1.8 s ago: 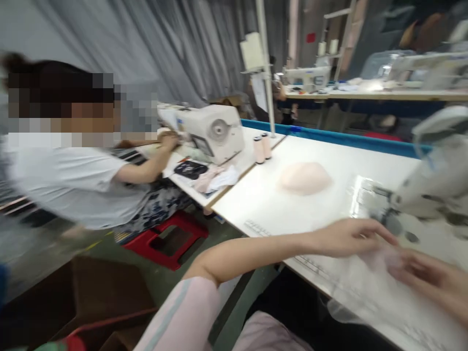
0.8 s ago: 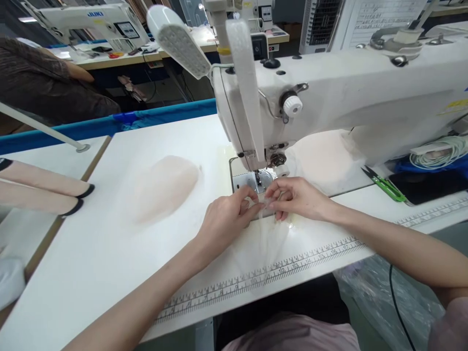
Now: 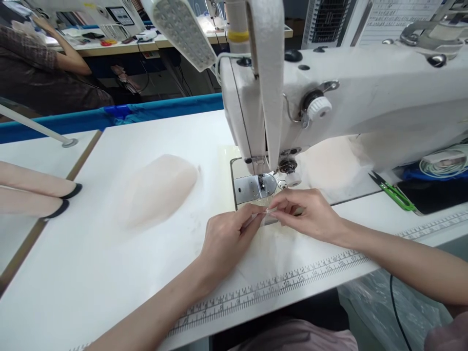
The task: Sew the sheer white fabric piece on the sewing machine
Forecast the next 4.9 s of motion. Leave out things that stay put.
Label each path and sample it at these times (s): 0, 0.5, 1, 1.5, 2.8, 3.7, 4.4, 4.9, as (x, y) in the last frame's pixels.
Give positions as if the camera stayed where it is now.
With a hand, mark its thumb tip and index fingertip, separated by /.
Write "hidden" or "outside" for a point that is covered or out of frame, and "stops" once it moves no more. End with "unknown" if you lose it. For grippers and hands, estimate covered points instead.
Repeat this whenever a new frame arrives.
sheer white fabric piece: (269, 239) (271, 242) (272, 253) (270, 234) (270, 226) (269, 209) stops
left hand: (258, 213)/(262, 214) (264, 218)/(262, 217) (269, 225)/(271, 222) (262, 217)/(259, 203) (270, 231)/(266, 220) (267, 216)/(270, 198) (271, 215)/(268, 196) (268, 212)/(267, 194)
right hand: (272, 215)/(268, 212) (276, 213)/(269, 216) (282, 240)/(280, 239) (272, 205)/(270, 210) (255, 205)/(250, 184) (276, 196)/(275, 189) (275, 195)/(272, 184) (279, 194)/(274, 187)

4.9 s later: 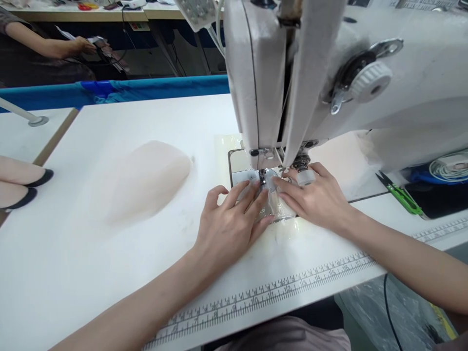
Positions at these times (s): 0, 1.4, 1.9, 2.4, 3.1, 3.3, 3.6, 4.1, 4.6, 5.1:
sheer white fabric piece: (271, 205) (270, 205) (271, 214) (268, 205) (264, 197) (266, 189) (267, 193) (268, 202) (265, 195) (265, 194)
left hand: (269, 211)/(268, 191) (268, 214)/(261, 226) (258, 230)/(275, 215) (253, 213)/(271, 199) (246, 195)/(261, 193) (252, 187)/(265, 191) (263, 195)/(266, 203) (259, 216)/(271, 203) (256, 199)/(268, 189) (257, 201)/(267, 193)
right hand: (282, 192)/(276, 183) (286, 201)/(277, 203) (285, 215)/(281, 221) (283, 201)/(273, 204) (276, 196)/(269, 197) (274, 186)/(272, 188) (276, 189)/(271, 194) (279, 200)/(276, 208) (277, 189)/(271, 193) (277, 191)/(271, 192)

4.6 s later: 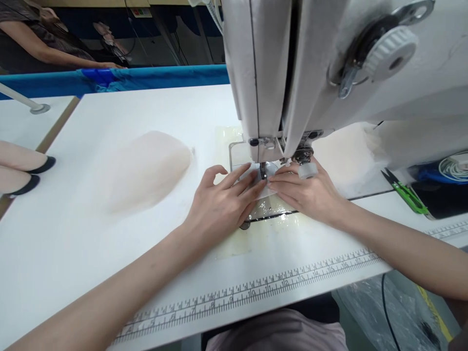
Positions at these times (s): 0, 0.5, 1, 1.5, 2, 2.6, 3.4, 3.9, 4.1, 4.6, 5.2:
left hand: (256, 193)/(269, 183) (257, 195)/(267, 187) (255, 193)/(267, 185) (256, 192)/(267, 183) (250, 192)/(248, 190) (264, 207)/(267, 187) (268, 208)/(267, 184) (255, 213)/(260, 206) (256, 211)/(261, 204) (260, 188)/(267, 190) (257, 215)/(271, 202)
right hand: (277, 184)/(272, 187) (278, 186)/(271, 187) (277, 183)/(270, 183) (277, 181)/(273, 183) (288, 184)/(275, 191) (289, 188)/(274, 185) (286, 186)/(274, 180) (277, 214)/(272, 198) (274, 215)/(271, 199) (274, 188)/(272, 189) (281, 207)/(279, 215)

